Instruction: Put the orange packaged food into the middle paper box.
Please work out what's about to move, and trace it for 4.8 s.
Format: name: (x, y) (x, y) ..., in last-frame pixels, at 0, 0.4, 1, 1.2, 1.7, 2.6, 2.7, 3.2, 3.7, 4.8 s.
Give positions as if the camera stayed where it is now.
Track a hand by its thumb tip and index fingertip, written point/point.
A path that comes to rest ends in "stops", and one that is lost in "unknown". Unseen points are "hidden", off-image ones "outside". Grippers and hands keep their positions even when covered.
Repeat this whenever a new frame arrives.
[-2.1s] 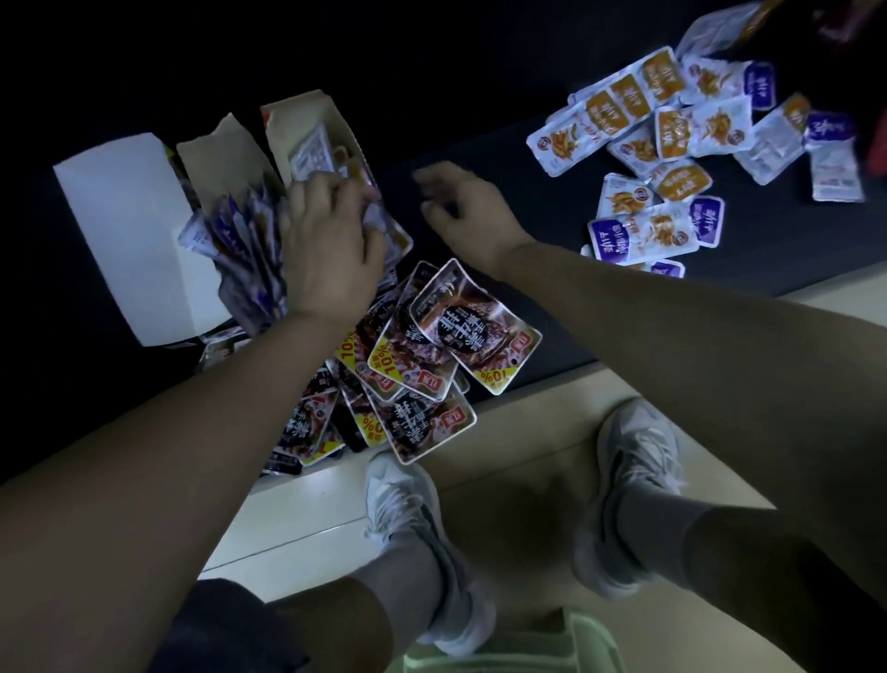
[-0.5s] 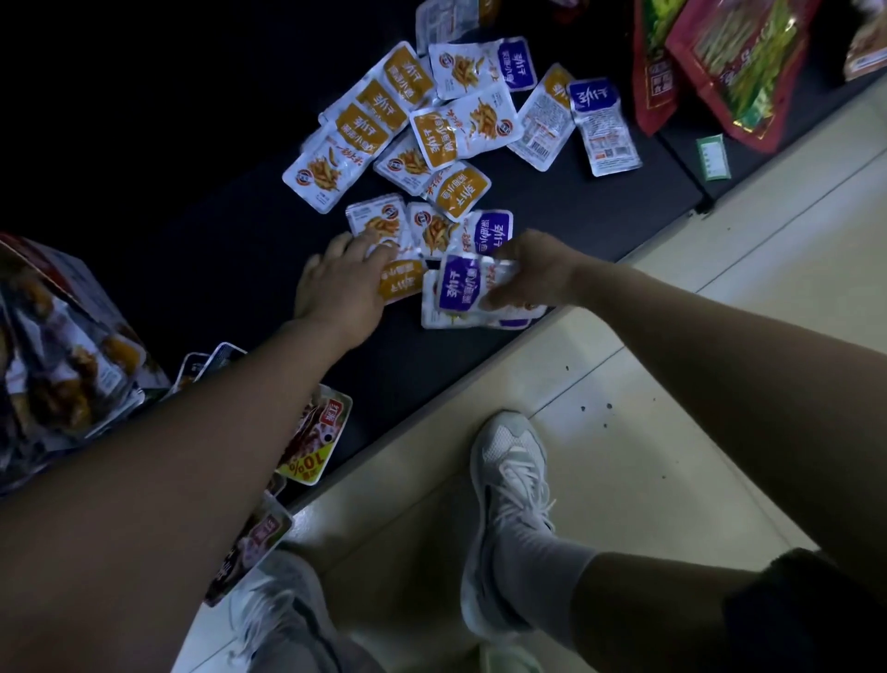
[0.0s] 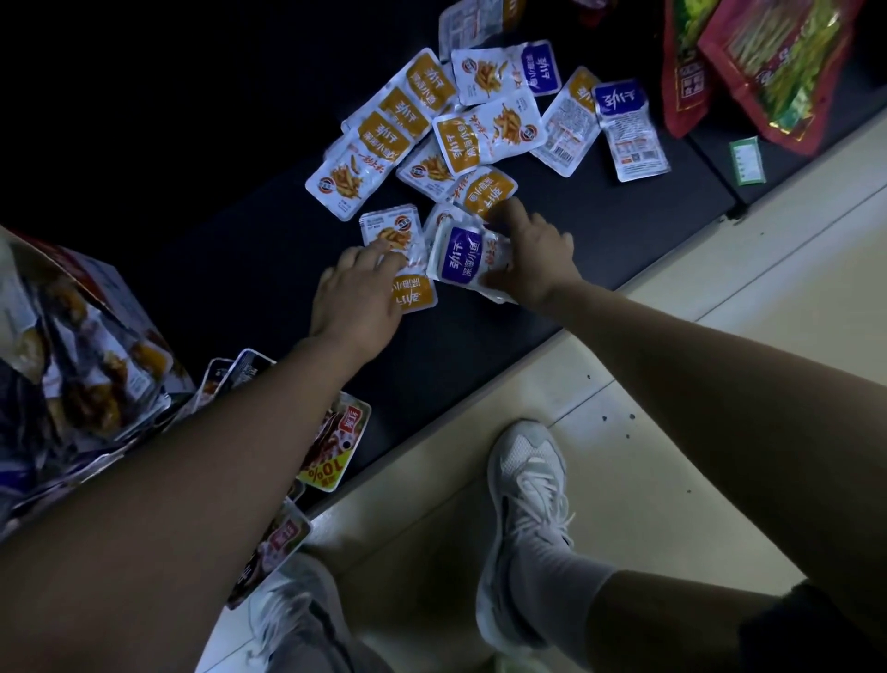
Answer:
bunch of purple-and-white snack packets: (474, 255) (446, 262) outside outside outside outside outside hidden hidden hidden
bunch of purple-and-white snack packets: (631, 130) (631, 130) (631, 130) (631, 130) (631, 130) (631, 130) (631, 130) (631, 130) (631, 130) (564, 144)
left hand: (392, 291)/(400, 250) (386, 246)/(394, 250) outside outside outside outside outside (290, 321)/(304, 296) (424, 203)/(426, 150) (492, 133)/(493, 116)
right hand: (479, 274)/(498, 214) (442, 269)/(448, 259) (102, 394)/(124, 359) outside/(10, 350) outside outside (21, 395)/outside (397, 257)/(381, 257) (465, 227)/(459, 177) (550, 141)/(556, 113)

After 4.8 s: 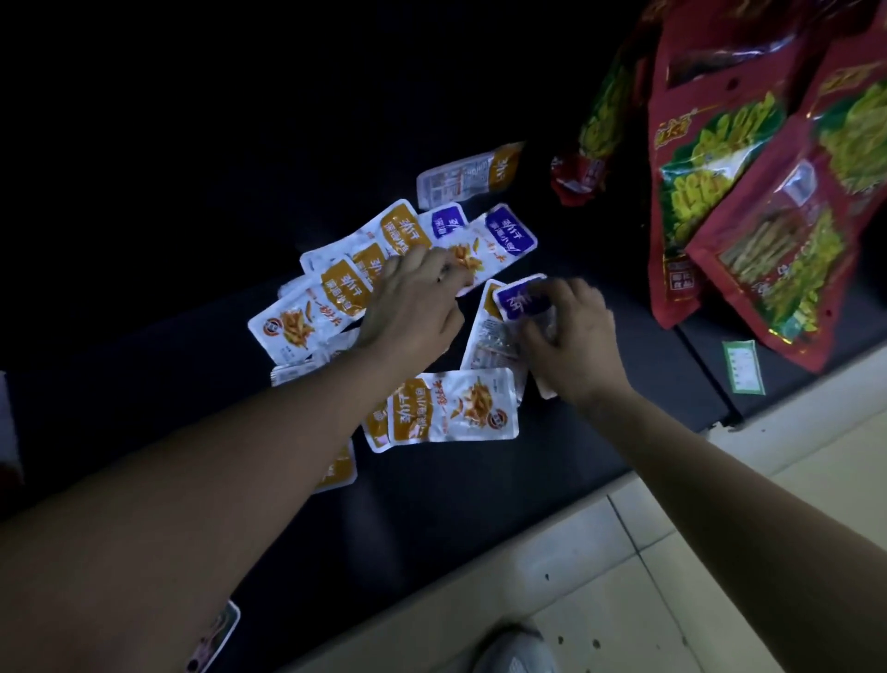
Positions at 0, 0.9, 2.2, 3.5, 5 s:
bunch of purple-and-white snack packets: (534, 322) (584, 350) (584, 350) (531, 361) (526, 342)
bunch of orange-and-white snack packets: (346, 284) (350, 333) (371, 338) (349, 366) (297, 344)
left hand: (455, 297)/(463, 276) (426, 274)/(414, 262) (476, 259)/(473, 224) (429, 391)/(442, 344) (475, 313)/(473, 314)
right hand: (520, 315)/(532, 284) (482, 283)/(484, 262) (508, 243)/(508, 224) (524, 410)/(559, 337) (517, 339)/(516, 333)

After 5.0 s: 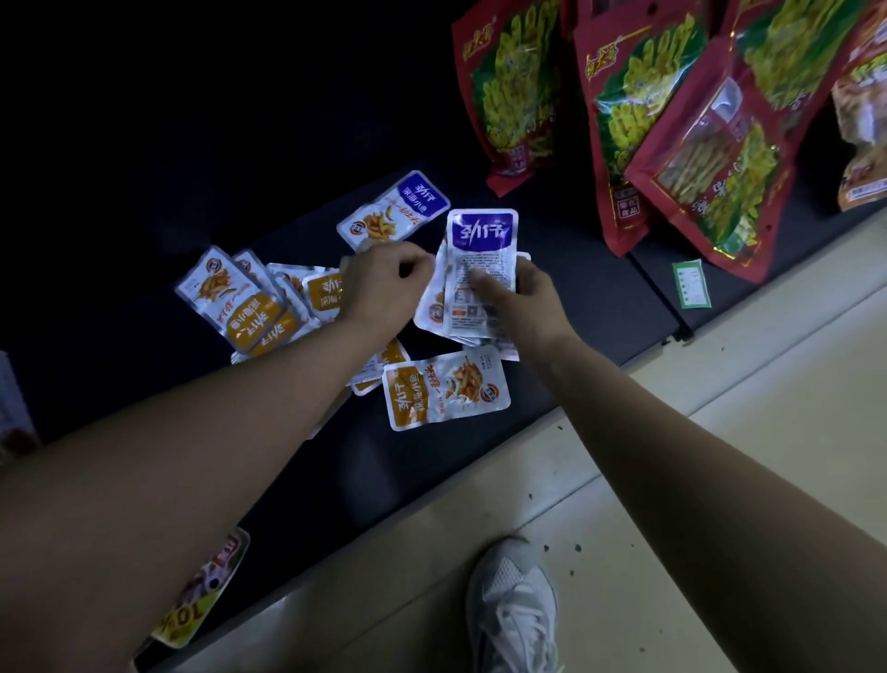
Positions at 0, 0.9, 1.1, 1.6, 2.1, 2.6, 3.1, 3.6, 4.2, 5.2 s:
bunch of purple-and-white snack packets: (478, 271) (479, 257) (449, 301) (211, 411) outside outside outside hidden hidden hidden
bunch of orange-and-white snack packets: (298, 312) (298, 312) (298, 312) (298, 312) (298, 312) (298, 312) (298, 312) (298, 312) (322, 323) (341, 348)
left hand: (434, 254)/(434, 258) (421, 245)/(438, 258) (407, 289)/(409, 328) (202, 416)/(211, 436) outside outside outside outside (275, 410)/(266, 334) (289, 403)/(258, 357)
right hand: (474, 273)/(474, 269) (471, 269)/(477, 263) (439, 314)/(468, 292) (220, 452)/(206, 398) outside outside outside (67, 483)/(44, 487) (362, 387)/(379, 332) (375, 337)/(384, 320)

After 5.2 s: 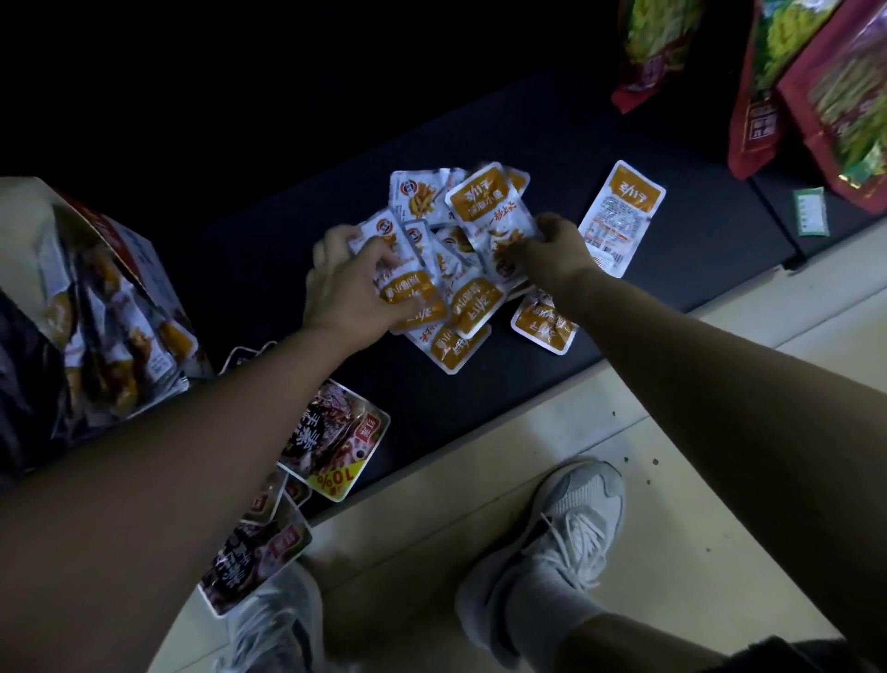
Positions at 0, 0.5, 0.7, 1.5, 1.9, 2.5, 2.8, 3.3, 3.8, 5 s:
bunch of orange-and-white snack packets: (446, 264) (456, 278) (458, 285) (546, 264) (482, 298) (376, 294) (258, 337) (85, 305) (65, 328) (92, 320)
left hand: (425, 300)/(394, 257) (437, 327)/(383, 280) (445, 332)/(400, 281) (453, 349)/(392, 285) (418, 291)/(401, 277) (354, 286)/(365, 273) (208, 311)/(234, 336) (56, 416)/(27, 351) (81, 438)/(13, 344) (153, 341)/(163, 311)
right hand: (506, 244)/(510, 229) (501, 288)/(503, 264) (463, 269)/(480, 278) (554, 262)/(557, 248) (501, 315)/(496, 291) (377, 309)/(391, 275) (238, 369)/(252, 314) (55, 338)/(88, 269) (28, 305)/(57, 228) (257, 301)/(254, 290)

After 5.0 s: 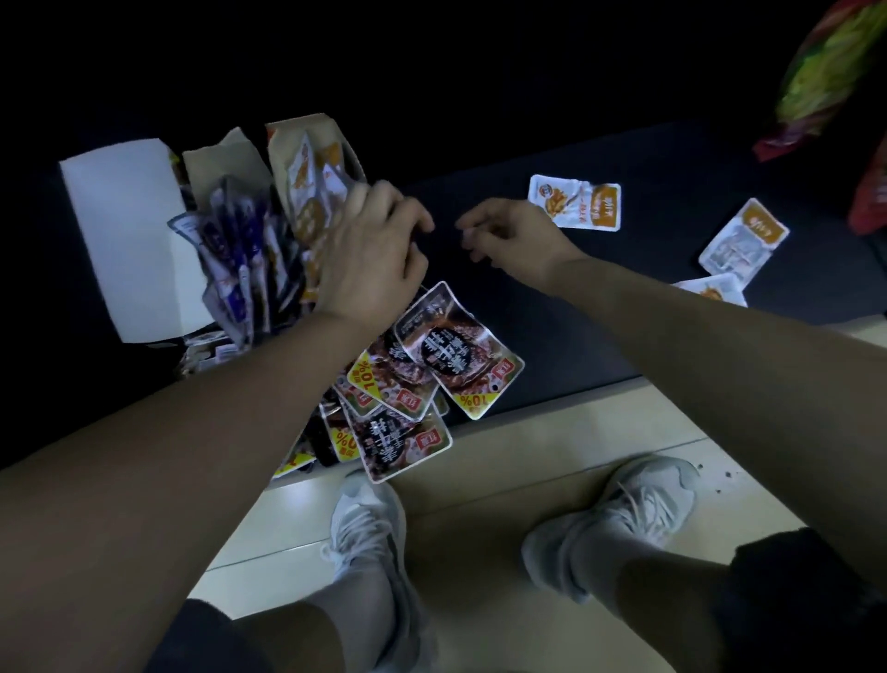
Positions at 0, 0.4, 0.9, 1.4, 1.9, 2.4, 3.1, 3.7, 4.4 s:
orange-and-white snack packet: (575, 203) (575, 203) (576, 201) (578, 230) (498, 253) (463, 282) (407, 274) (338, 175) (361, 184)
orange-and-white snack packet: (707, 291) (689, 303) (691, 305) (681, 264) (574, 263) (574, 238) (379, 277) (318, 178) (342, 186)
orange-and-white snack packet: (744, 243) (744, 243) (744, 243) (695, 231) (584, 249) (554, 271) (418, 270) (344, 173) (370, 180)
left hand: (409, 242)/(416, 225) (561, 278)/(568, 233) (579, 211)/(581, 169) (589, 227)/(565, 205) (500, 240)/(482, 228) (457, 265)/(449, 259) (321, 291)/(330, 285) (301, 301)/(291, 237) (306, 302)/(295, 237)
right hand: (468, 236)/(460, 230) (679, 314)/(703, 278) (666, 322)/(703, 282) (675, 269)/(702, 232) (578, 275)/(595, 246) (564, 258)/(572, 250) (388, 285)/(409, 263) (344, 187)/(360, 136) (366, 200)/(388, 150)

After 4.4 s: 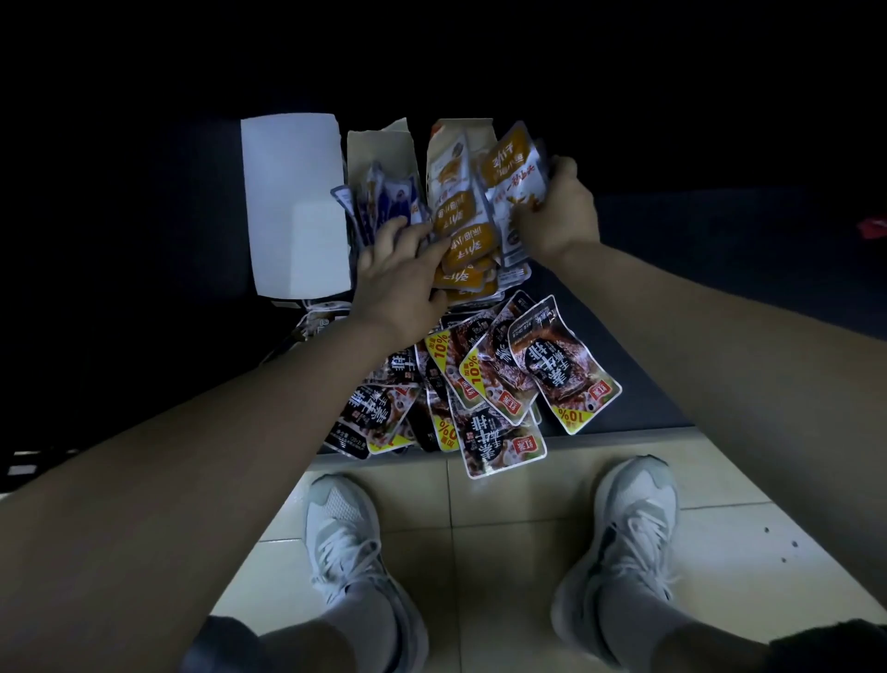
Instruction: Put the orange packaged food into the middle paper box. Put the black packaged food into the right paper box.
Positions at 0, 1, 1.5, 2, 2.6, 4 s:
orange-and-white snack packet: (518, 189) (497, 158) (496, 182) (482, 186) hidden hidden
orange-and-white snack packet: (513, 186) (493, 154) (493, 180) (478, 185) hidden hidden
orange-and-white snack packet: (524, 187) (503, 157) (501, 182) (486, 188) hidden hidden
black paper box with white interior: (295, 207) (295, 207) (295, 207) (295, 207) (295, 207) (267, 173)
black snack packet with yellow corner: (563, 364) (563, 364) (563, 364) (563, 364) (558, 366) (576, 324)
left hand: (445, 288)/(447, 226) (454, 281)/(445, 212) (452, 283)/(437, 202) (453, 290)/(460, 226) (436, 338)/(440, 332) (318, 316)/(317, 289)
right hand: (521, 204)/(549, 163) (504, 180)/(529, 143) (507, 192)/(536, 167) (476, 207)/(508, 156) (529, 346)/(551, 318) (396, 314)/(387, 315)

